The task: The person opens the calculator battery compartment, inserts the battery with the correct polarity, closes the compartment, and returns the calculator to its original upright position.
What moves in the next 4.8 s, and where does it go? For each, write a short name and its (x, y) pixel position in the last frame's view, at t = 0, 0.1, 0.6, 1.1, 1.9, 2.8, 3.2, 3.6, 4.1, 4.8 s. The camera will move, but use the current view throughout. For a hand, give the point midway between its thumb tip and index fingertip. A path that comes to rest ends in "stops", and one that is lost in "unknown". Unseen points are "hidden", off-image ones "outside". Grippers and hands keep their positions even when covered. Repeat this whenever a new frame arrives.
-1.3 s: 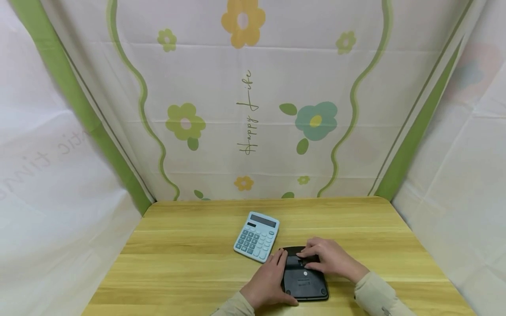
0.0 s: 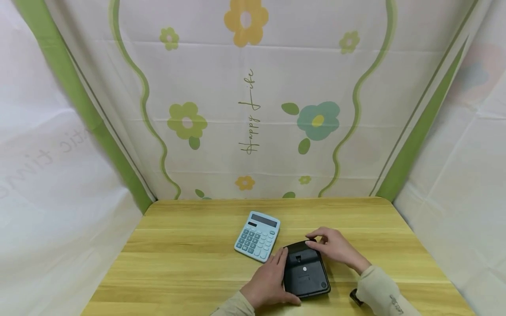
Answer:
black calculator: (305, 269) (304, 269) (300, 268) (296, 266) (297, 272) (300, 280) (300, 286) (298, 290) (286, 293) (256, 290)
left hand: (297, 276) (298, 275) (298, 273) (302, 270) (295, 268) (288, 268) (282, 278) (278, 287) (266, 294) (234, 291)
right hand: (307, 242) (306, 240) (301, 240) (296, 235) (293, 245) (292, 256) (292, 264) (294, 274) (301, 288) (284, 294)

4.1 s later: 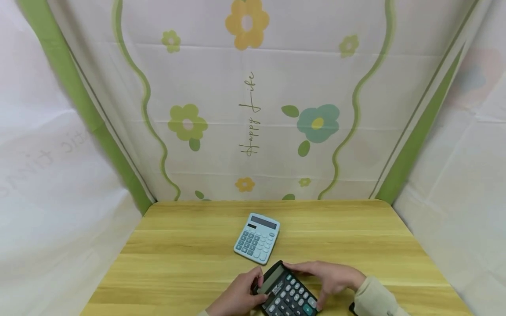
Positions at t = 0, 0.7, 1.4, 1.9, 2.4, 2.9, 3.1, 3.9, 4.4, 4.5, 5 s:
black calculator: (285, 295) (256, 292) (232, 275) (232, 275) (232, 274) (232, 274) (232, 274) (212, 267) (206, 258) (206, 256) (210, 242)
left hand: (265, 296) (234, 293) (212, 279) (211, 278) (212, 278) (212, 278) (211, 278) (190, 271) (185, 260) (184, 259) (189, 246)
right hand: (301, 291) (283, 297) (270, 296) (267, 295) (266, 296) (266, 296) (265, 296) (241, 300) (236, 279) (237, 276) (262, 234)

